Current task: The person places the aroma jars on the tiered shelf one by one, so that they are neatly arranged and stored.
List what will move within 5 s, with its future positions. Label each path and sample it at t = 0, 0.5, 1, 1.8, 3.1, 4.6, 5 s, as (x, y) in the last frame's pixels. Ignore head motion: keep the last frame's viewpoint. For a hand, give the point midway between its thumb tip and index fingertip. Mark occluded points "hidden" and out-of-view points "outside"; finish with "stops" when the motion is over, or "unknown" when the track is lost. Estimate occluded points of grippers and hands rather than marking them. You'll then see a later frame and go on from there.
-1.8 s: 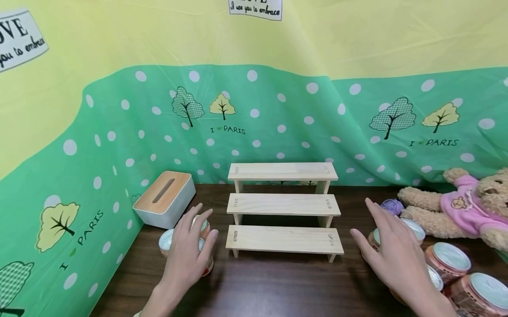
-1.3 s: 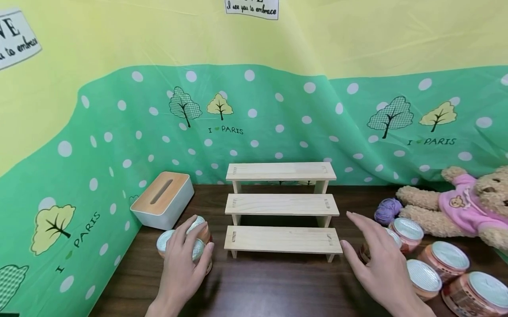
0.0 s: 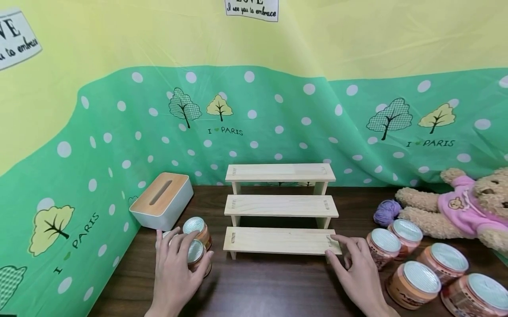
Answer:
orange aroma jar with silver lid: (166, 247) (166, 247) (166, 247) (171, 249) (164, 249) (183, 219) (219, 208)
left hand: (212, 242) (190, 243) (175, 242) (176, 241) (169, 242) (187, 209) (225, 199)

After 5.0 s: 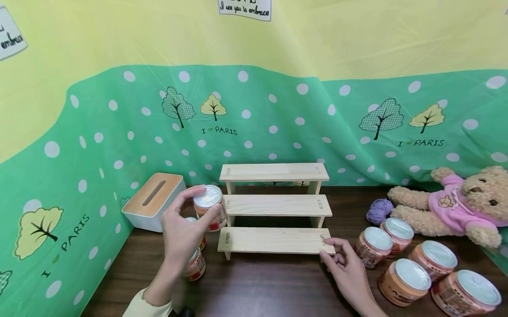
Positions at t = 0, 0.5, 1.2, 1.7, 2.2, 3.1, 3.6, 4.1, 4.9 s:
orange aroma jar with silver lid: (210, 208) (241, 199) (273, 182) (290, 177) (302, 167) (306, 159) stops
left hand: (219, 199) (252, 189) (286, 172) (304, 168) (315, 155) (319, 148) (321, 145) (320, 144) (315, 144)

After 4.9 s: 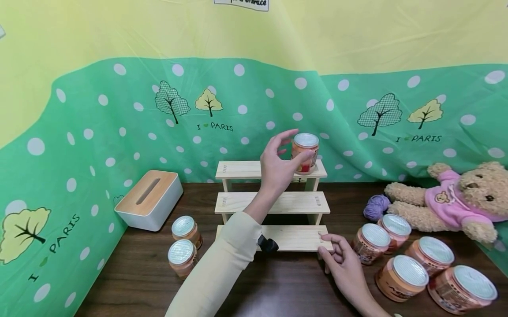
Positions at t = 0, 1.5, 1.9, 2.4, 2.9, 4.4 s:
left hand: (313, 140) (298, 204) (282, 222) (262, 237) (238, 252) (190, 251)

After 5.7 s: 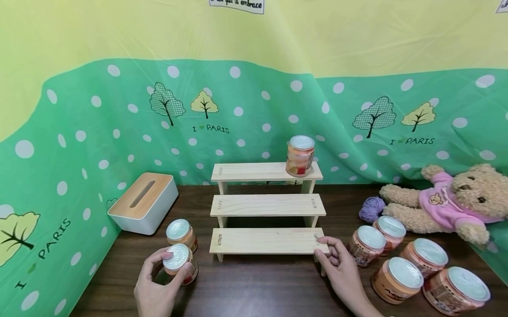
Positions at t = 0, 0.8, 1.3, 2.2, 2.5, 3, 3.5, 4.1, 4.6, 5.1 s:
orange aroma jar with silver lid: (180, 264) (182, 266) (187, 268) (217, 241) (227, 229) (242, 209) (254, 189) (258, 172) (261, 166) (263, 159)
left hand: (186, 258) (190, 261) (196, 262) (229, 238) (238, 224) (254, 203) (264, 181) (270, 161) (272, 154) (274, 149)

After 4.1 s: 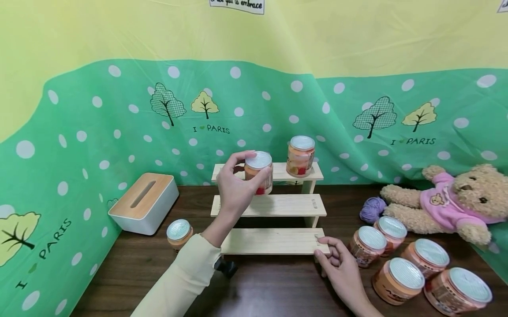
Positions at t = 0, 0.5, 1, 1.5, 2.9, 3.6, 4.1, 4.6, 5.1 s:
orange aroma jar with silver lid: (259, 173) (261, 166) (263, 160) stops
left hand: (270, 161) (273, 154) (274, 149) (276, 145) (271, 145) (251, 168) (241, 193) (224, 216) (207, 232)

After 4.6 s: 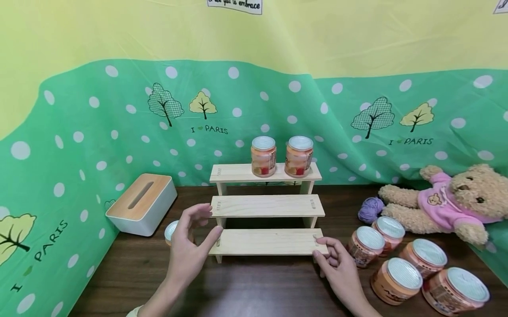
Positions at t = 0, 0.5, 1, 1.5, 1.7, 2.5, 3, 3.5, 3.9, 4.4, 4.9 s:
orange aroma jar with silver lid: (174, 235) (174, 235) (174, 235) (174, 235) (174, 235) (179, 240) (177, 241) (175, 232) (180, 217) (189, 204) (205, 188)
left hand: (222, 217) (205, 232) (183, 238) (181, 237) (182, 235) (186, 234) (184, 233) (183, 224) (186, 209) (194, 195) (211, 177)

